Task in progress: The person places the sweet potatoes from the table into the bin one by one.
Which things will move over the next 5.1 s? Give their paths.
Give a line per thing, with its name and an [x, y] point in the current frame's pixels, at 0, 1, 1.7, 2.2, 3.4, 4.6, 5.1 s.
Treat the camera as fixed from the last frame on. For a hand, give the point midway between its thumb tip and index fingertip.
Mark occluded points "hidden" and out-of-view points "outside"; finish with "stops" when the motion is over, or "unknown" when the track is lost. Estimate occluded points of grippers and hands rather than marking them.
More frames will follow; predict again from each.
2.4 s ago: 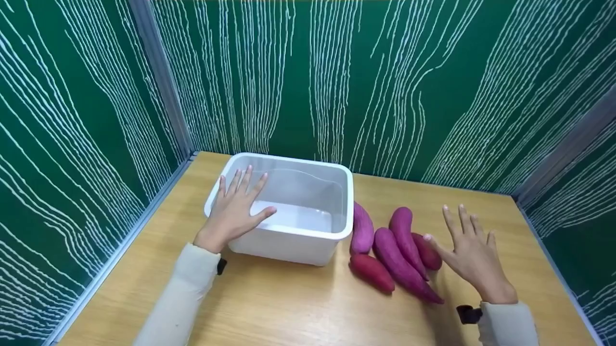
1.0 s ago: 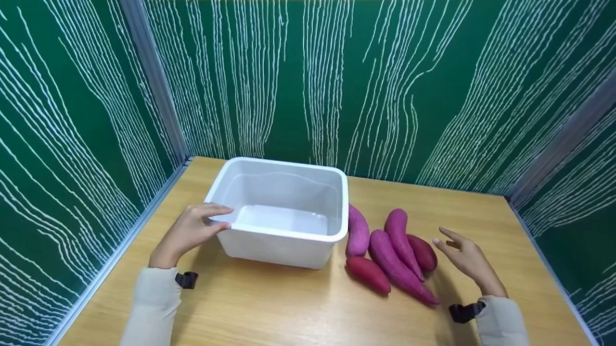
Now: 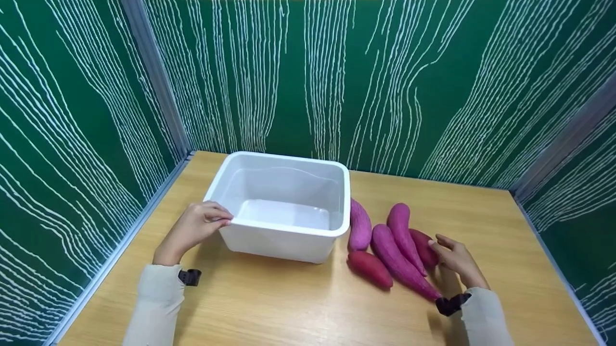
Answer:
short red sweet potato: [423, 247] [424, 248] [424, 249] [427, 248] [420, 232] [402, 206] [386, 195]
right hand: [446, 236] [441, 241] [442, 241] [446, 240] [440, 223] [423, 199] [406, 187]

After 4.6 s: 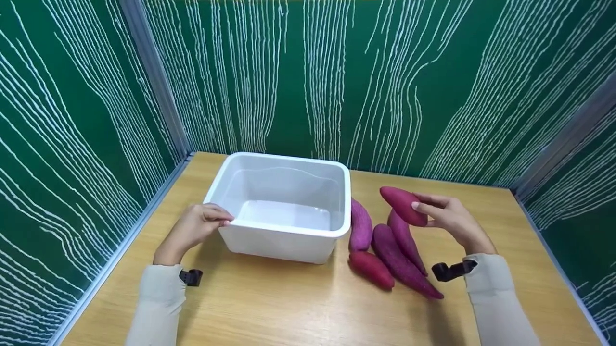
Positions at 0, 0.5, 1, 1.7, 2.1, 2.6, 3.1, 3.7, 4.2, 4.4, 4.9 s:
short red sweet potato: [403, 206] [387, 195] [369, 190] [348, 186] [337, 185] [329, 185] [323, 187] [316, 190] stops
right hand: [424, 198] [407, 187] [388, 182] [366, 178] [357, 177] [347, 176] [342, 179] [335, 181] stops

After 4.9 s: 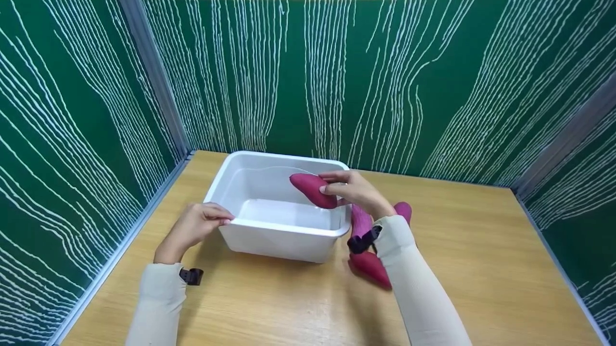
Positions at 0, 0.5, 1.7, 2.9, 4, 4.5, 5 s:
right hand: [332, 182] [334, 183] [345, 182] [380, 188] [409, 206] [423, 214] [426, 225]

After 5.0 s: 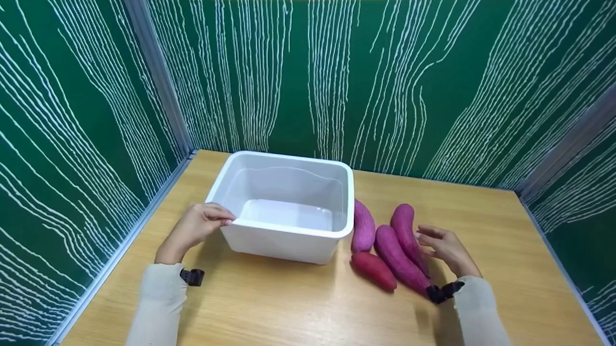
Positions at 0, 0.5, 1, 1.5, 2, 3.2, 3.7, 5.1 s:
right hand: [428, 228] [424, 237] [422, 240] [421, 238] [421, 240] [422, 241] [422, 241] [426, 234]

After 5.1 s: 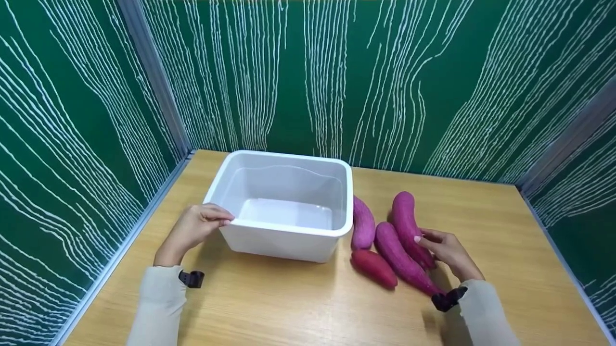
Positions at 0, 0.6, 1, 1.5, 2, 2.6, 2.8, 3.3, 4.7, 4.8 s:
long curved purple sweet potato: [408, 230] [406, 222] [401, 215] [395, 208] [389, 200] [381, 197] [379, 195] [373, 192] [349, 184] [347, 183]
right hand: [427, 231] [426, 224] [422, 218] [417, 211] [412, 204] [405, 201] [403, 200] [397, 197] [373, 188] [371, 187]

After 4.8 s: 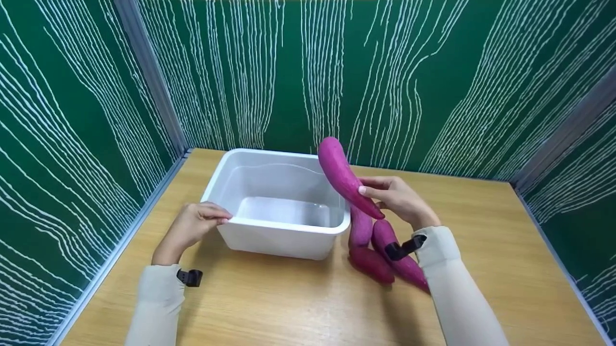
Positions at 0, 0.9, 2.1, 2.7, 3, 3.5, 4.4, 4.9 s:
long curved purple sweet potato: [345, 180] [326, 174] [307, 175] [302, 179] [302, 180] [301, 181] [295, 197] [274, 211]
right hand: [368, 184] [350, 178] [330, 178] [324, 181] [324, 183] stops

